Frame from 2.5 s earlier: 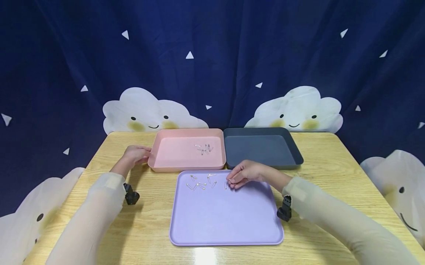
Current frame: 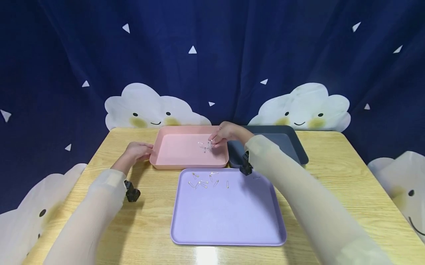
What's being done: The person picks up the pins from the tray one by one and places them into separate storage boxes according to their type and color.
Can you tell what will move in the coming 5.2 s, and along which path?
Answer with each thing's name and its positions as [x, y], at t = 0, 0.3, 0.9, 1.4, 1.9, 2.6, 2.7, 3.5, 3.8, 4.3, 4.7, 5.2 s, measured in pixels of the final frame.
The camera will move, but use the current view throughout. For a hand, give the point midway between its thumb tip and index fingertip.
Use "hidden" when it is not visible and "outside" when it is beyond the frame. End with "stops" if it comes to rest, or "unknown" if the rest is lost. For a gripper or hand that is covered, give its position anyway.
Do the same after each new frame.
silver safety pin: [259, 177] [259, 177] [259, 177] [259, 177] [259, 177] hidden hidden hidden [250, 192] [247, 194] [244, 195] [234, 190]
right hand: [213, 143] [210, 143] [209, 139] [208, 141] [225, 153] [255, 178] [258, 179] [253, 192] [253, 192] [250, 194] [246, 194] [237, 190]

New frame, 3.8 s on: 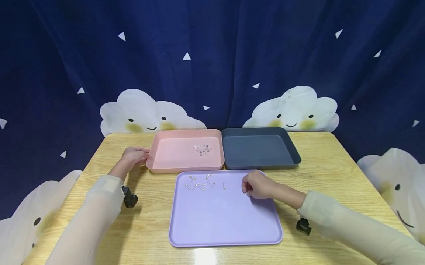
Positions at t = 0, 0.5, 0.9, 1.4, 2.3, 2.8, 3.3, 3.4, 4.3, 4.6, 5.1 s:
silver safety pin: [246, 192] [243, 194] [240, 195] [231, 191] [218, 173] [213, 156] [207, 148] [205, 147] hidden hidden hidden
left hand: [151, 154] [152, 154] [152, 154] [152, 153] [152, 154] [152, 154] [152, 154] [152, 154] [153, 153] [152, 152] [162, 160]
right hand: [249, 192] [246, 194] [243, 195] [233, 190] [219, 171] [214, 156] [209, 146] [208, 144] [214, 142] [236, 144] [271, 145]

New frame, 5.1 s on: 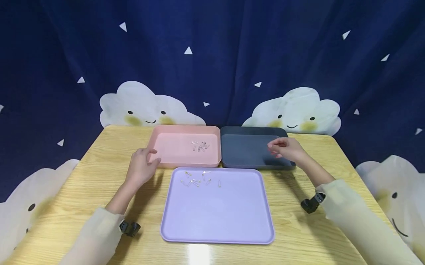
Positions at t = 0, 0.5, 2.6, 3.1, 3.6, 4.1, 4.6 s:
gold safety pin: [183, 183] [183, 183] hidden [196, 181] [201, 176] [205, 162] [209, 154]
left hand: [159, 155] [179, 172] [184, 185] [196, 180] [204, 173] [210, 160] [215, 151]
right hand: [270, 146] [296, 140] unknown

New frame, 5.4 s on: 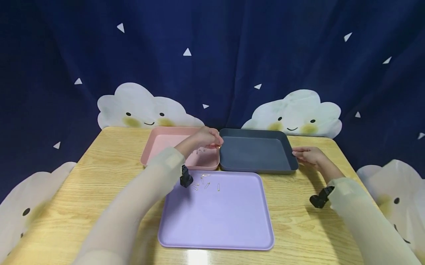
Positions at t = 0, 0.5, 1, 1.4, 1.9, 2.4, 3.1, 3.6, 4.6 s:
gold safety pin: [218, 146] [230, 143] [240, 147] [243, 152] [242, 157] stops
left hand: [224, 144] [236, 141] [242, 146] [245, 150] [244, 154] [242, 154] [213, 183] [210, 188] [209, 188]

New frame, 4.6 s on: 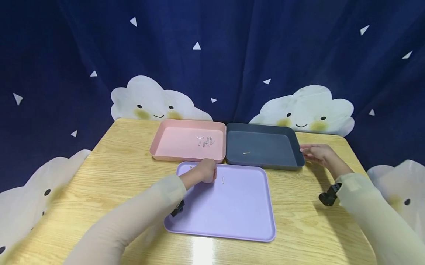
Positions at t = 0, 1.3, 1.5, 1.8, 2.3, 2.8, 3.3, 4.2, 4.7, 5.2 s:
gold safety pin: hidden [224, 180] [225, 176] [228, 170] [234, 161] [240, 149] [243, 144] stops
left hand: [214, 181] [225, 177] [227, 174] [230, 171] [237, 161] [243, 149] [247, 144] [248, 143] [238, 156] [227, 179]

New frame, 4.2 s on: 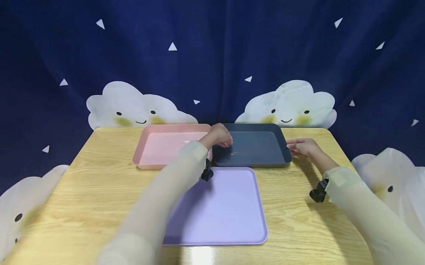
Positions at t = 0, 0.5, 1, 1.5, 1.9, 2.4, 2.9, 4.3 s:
gold safety pin: [212, 183] [212, 183] hidden hidden hidden hidden [212, 185] [219, 170]
left hand: [235, 143] [224, 158] [214, 183] [214, 182] [211, 181] [215, 182] [215, 183] [226, 166]

